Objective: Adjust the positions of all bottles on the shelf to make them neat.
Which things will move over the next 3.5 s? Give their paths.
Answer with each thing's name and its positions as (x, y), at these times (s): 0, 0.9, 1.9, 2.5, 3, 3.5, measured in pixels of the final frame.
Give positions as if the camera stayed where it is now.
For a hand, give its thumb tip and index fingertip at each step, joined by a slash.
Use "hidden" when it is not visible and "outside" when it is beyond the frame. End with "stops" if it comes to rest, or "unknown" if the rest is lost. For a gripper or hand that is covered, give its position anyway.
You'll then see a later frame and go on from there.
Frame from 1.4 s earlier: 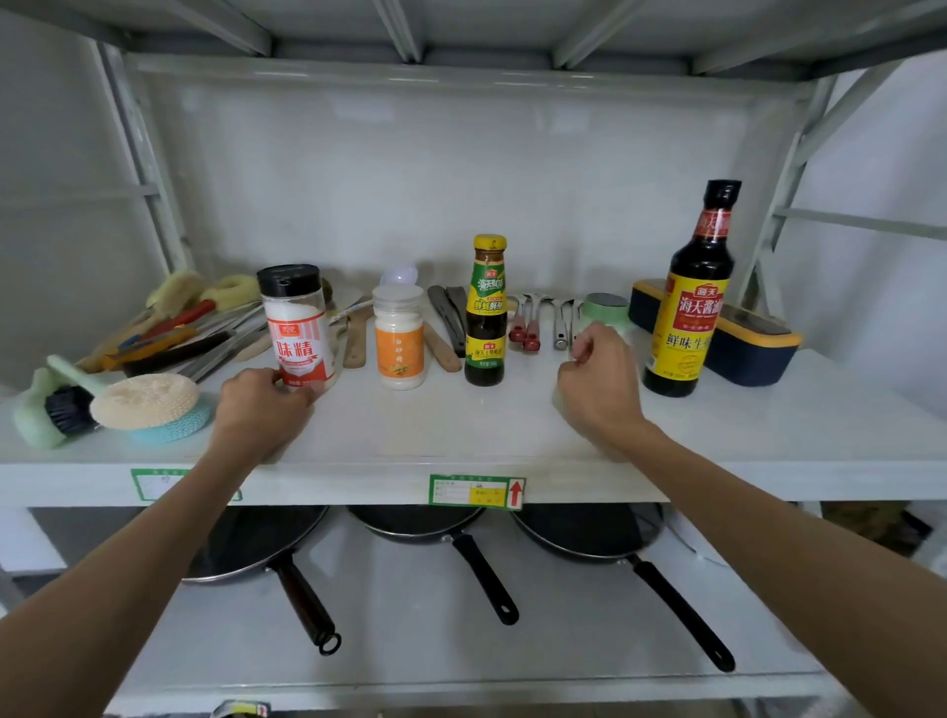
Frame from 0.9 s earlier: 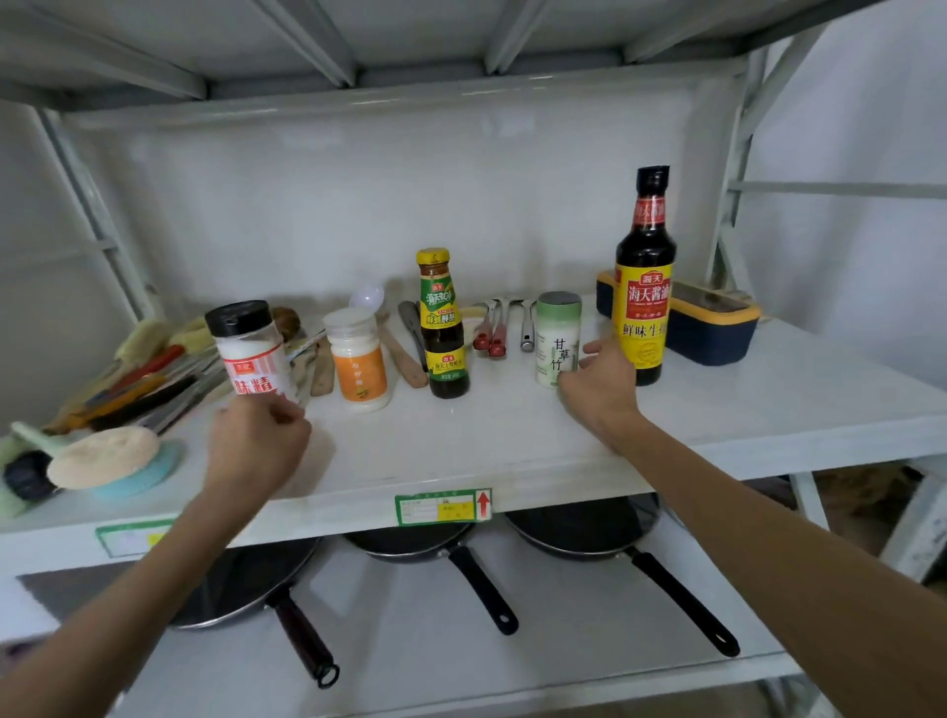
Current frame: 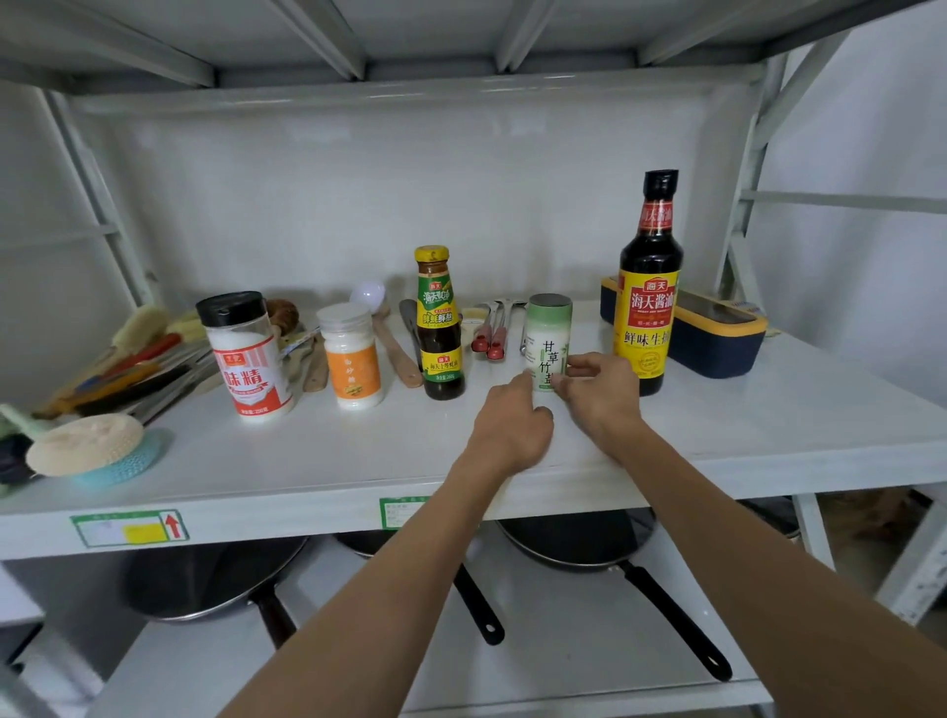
tall dark soy sauce bottle: (648, 290) (648, 290) (648, 290) (644, 289) (629, 285) (626, 285)
left hand: (540, 408)/(527, 367) (540, 406)/(511, 370) (539, 408)/(517, 378) (635, 381)/(635, 365) (615, 377)/(622, 367) (619, 382)/(629, 364)
right hand: (552, 379)/(565, 364) (553, 396)/(549, 357) (685, 369)/(675, 348) (641, 384)/(648, 348) (618, 372)/(632, 340) (621, 370)/(631, 349)

